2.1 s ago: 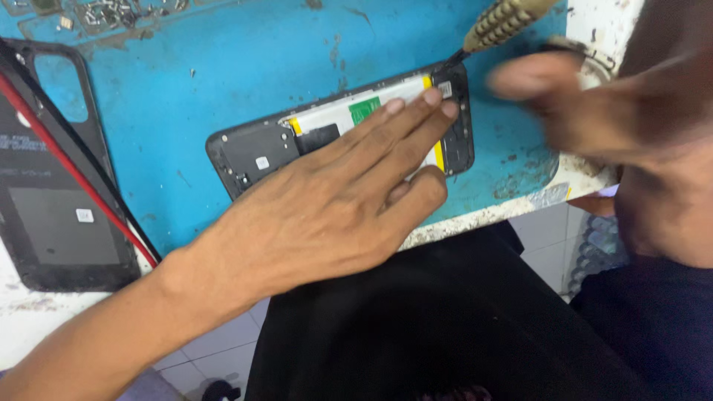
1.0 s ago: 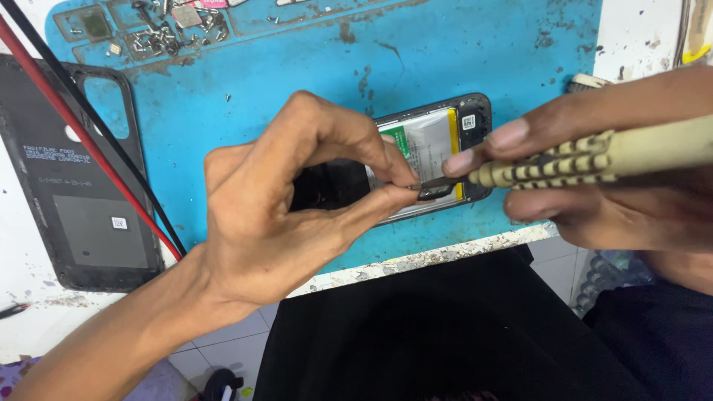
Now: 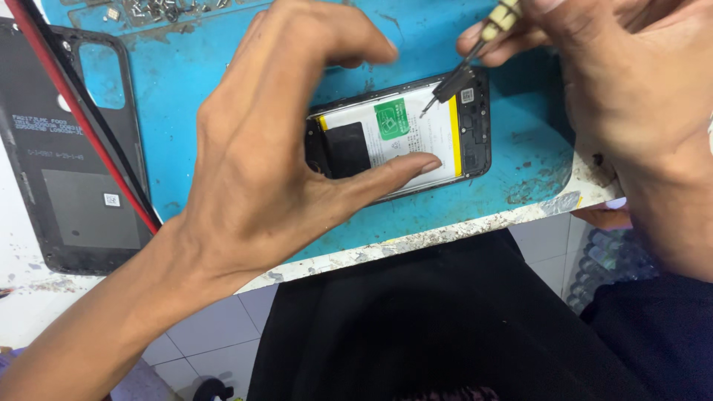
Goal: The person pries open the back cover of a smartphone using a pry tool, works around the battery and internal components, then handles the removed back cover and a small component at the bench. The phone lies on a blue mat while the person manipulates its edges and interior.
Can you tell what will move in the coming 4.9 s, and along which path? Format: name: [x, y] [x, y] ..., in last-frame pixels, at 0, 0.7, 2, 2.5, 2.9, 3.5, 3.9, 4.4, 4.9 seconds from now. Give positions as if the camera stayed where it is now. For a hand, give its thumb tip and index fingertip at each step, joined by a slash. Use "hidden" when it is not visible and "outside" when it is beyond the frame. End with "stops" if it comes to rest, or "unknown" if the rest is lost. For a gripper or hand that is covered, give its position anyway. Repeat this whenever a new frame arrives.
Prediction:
opened black smartphone with exposed battery: [362, 143] [358, 161] [389, 149] [369, 148] [369, 148] [370, 143] [374, 141] [377, 140] [371, 140]
cream-handled screwdriver with magnet: [510, 9] [692, 98] [636, 65] [616, 30] [609, 33] [564, 39] [539, 33] [566, 120] [545, 127]
tiny silver screw: [422, 115] [490, 120] hidden hidden hidden hidden hidden hidden hidden
left hand: [422, 161]/[375, 66] [421, 304]/[438, 161] [453, 288]/[446, 140] [215, 108]/[189, 64] [206, 103]/[208, 80] [431, 153]/[422, 129] [410, 147]/[396, 137] [427, 169]/[392, 143] [407, 137]/[369, 120]
right hand: [577, 26]/[539, 40] [635, 110]/[624, 100] [585, 156]/[599, 104] [565, 95]/[586, 37] [568, 75]/[594, 17] [527, 73]/[544, 18] [528, 87]/[546, 43] [510, 150]/[499, 101] [496, 145]/[471, 102]

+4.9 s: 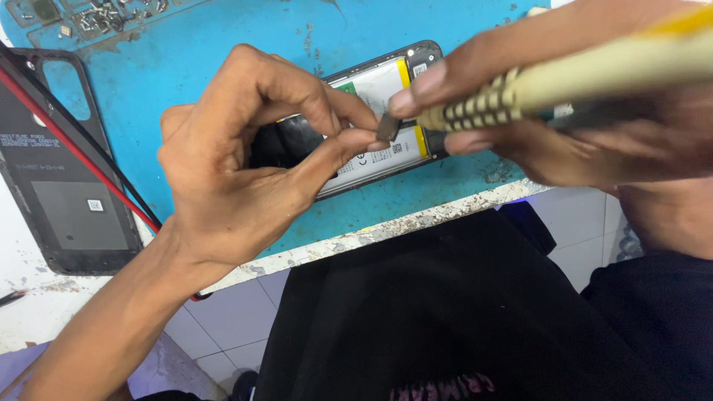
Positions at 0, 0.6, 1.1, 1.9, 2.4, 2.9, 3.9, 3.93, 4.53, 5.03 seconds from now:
opened black smartphone with exposed battery: [329, 128] [334, 132] [339, 126] [325, 127] [326, 125] [327, 116] [325, 113] [325, 113] [326, 114] [330, 132]
cream-handled screwdriver with magnet: [510, 97] [459, 10] [479, 12] [598, 166] [559, 182] [566, 160] [578, 165] [577, 164] [566, 152] [590, 48]
tiny silver screw: hidden [401, 91] [404, 94] [443, 160] hidden hidden hidden hidden hidden hidden
left hand: [369, 122]/[320, 107] [328, 66]/[327, 45] [384, 132]/[364, 93] [415, 276]/[411, 158] [418, 265]/[418, 152] [407, 261]/[420, 147] [406, 256]/[421, 140] [407, 256]/[424, 136] [407, 265]/[406, 149] [404, 264]/[400, 113]
right hand: [462, 122]/[429, 79] outside/[488, 26] [547, 29]/[513, 52] [529, 188]/[531, 145] [540, 234]/[514, 161] [554, 240]/[541, 166] [539, 215]/[551, 159] [539, 214]/[551, 158] [540, 190]/[564, 144] [537, 82]/[534, 45]

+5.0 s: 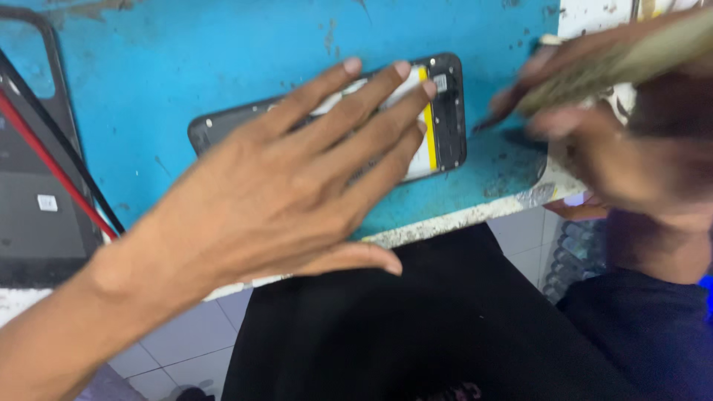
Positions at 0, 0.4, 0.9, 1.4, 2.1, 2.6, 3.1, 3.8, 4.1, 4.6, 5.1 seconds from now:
opened black smartphone with exposed battery: [332, 136] [346, 164] [353, 199] [354, 193] [357, 186] [358, 187] [356, 183] [356, 177] [355, 174] [352, 173] [350, 166]
cream-handled screwdriver with magnet: [579, 78] [639, 48] [666, 160] [654, 206] [687, 185] [683, 183] [666, 181] [654, 155] [646, 156] [621, 139] [618, 114]
left hand: [402, 275]/[407, 122] [401, 303]/[415, 157] [415, 324]/[421, 185] [414, 310]/[431, 166] [419, 313]/[436, 159] [422, 316]/[435, 160] [412, 307]/[432, 154] [408, 303]/[430, 155] [409, 301]/[431, 153] [407, 298]/[432, 150] [405, 292]/[426, 142]
right hand: [532, 104]/[527, 69] [603, 84]/[584, 60] [596, 141]/[548, 159] [634, 162]/[633, 122] [687, 191]/outside [685, 202]/outside [676, 182]/outside [643, 153]/outside [634, 146]/outside [614, 130]/outside [596, 103]/outside

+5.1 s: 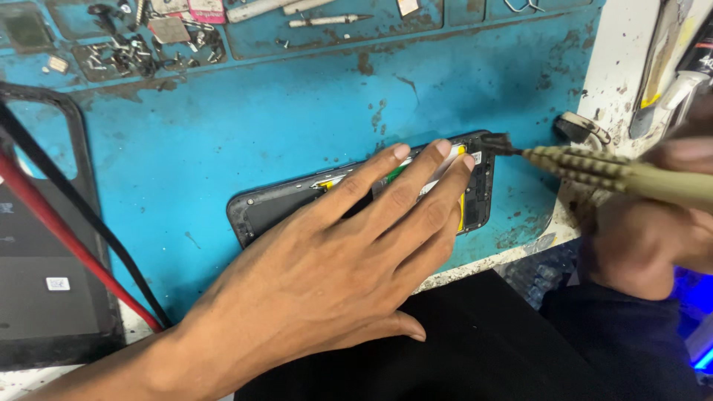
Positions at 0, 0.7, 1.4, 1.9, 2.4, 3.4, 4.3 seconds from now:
opened black smartphone with exposed battery: [364, 208] [362, 194] [377, 201] [340, 172] [360, 203] [268, 192] [221, 206]
cream-handled screwdriver with magnet: [613, 173] [565, 124] [572, 73] [577, 43] [627, 102] stops
left hand: [416, 331]/[445, 194] [422, 325]/[437, 183] [384, 293]/[422, 160] [292, 247]/[285, 147] [266, 233]/[335, 221] [371, 254]/[346, 153] [356, 253]/[323, 159]
right hand: [597, 165]/outside [567, 113]/outside unknown

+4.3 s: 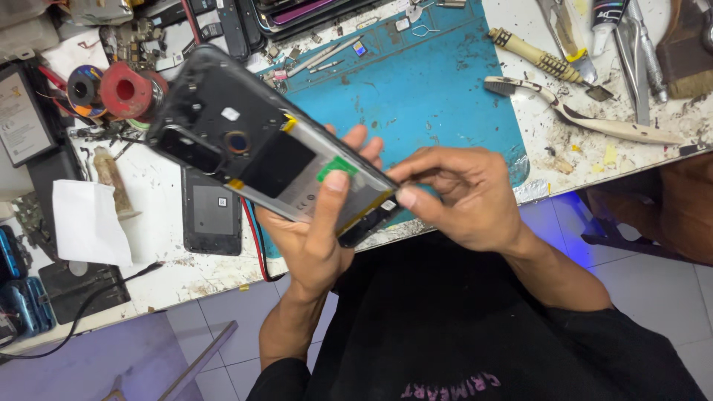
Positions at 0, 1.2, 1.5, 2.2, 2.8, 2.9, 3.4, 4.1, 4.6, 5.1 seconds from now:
opened black smartphone with exposed battery: [284, 156] [325, 190] [333, 185] [349, 187] [348, 187] [349, 185] [357, 187] [347, 184] [328, 174] [329, 181]
left hand: [349, 176]/[334, 133] [381, 205]/[375, 168] [385, 208]/[374, 176] [398, 213]/[391, 189] [393, 217]/[390, 192] [394, 215]/[391, 190] [399, 214]/[394, 192] [392, 214]/[390, 188] [374, 204]/[378, 167] [382, 209]/[380, 184]
right hand: [405, 190]/[401, 178] [405, 191]/[425, 203] [408, 186]/[416, 165] [408, 174]/[406, 164] [406, 180]/[401, 171] [407, 181]/[401, 168] [405, 175]/[402, 168] [409, 185]/[401, 167] [408, 202]/[395, 154] [399, 188]/[407, 138]

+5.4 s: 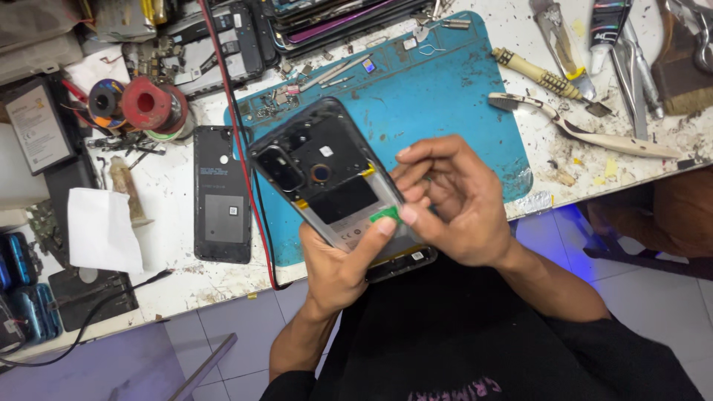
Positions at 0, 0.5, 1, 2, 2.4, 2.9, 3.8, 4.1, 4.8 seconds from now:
opened black smartphone with exposed battery: [343, 195] [358, 197] [362, 204] [377, 211] [387, 224] [395, 227] [393, 220] [399, 230] [402, 221]
left hand: [391, 226]/[390, 202] [401, 228]/[400, 205] [406, 228]/[400, 204] [417, 238]/[420, 209] [420, 251]/[431, 218] [426, 257]/[438, 222] [416, 259]/[435, 223] [410, 273]/[435, 227] [401, 210]/[434, 196]
right hand: [406, 202]/[414, 153] [411, 190]/[416, 153] [408, 184]/[410, 180] [421, 178]/[414, 128] [431, 172]/[421, 138] [438, 162]/[430, 139] [447, 156]/[450, 133] [468, 149]/[464, 137] [462, 140]/[453, 130]

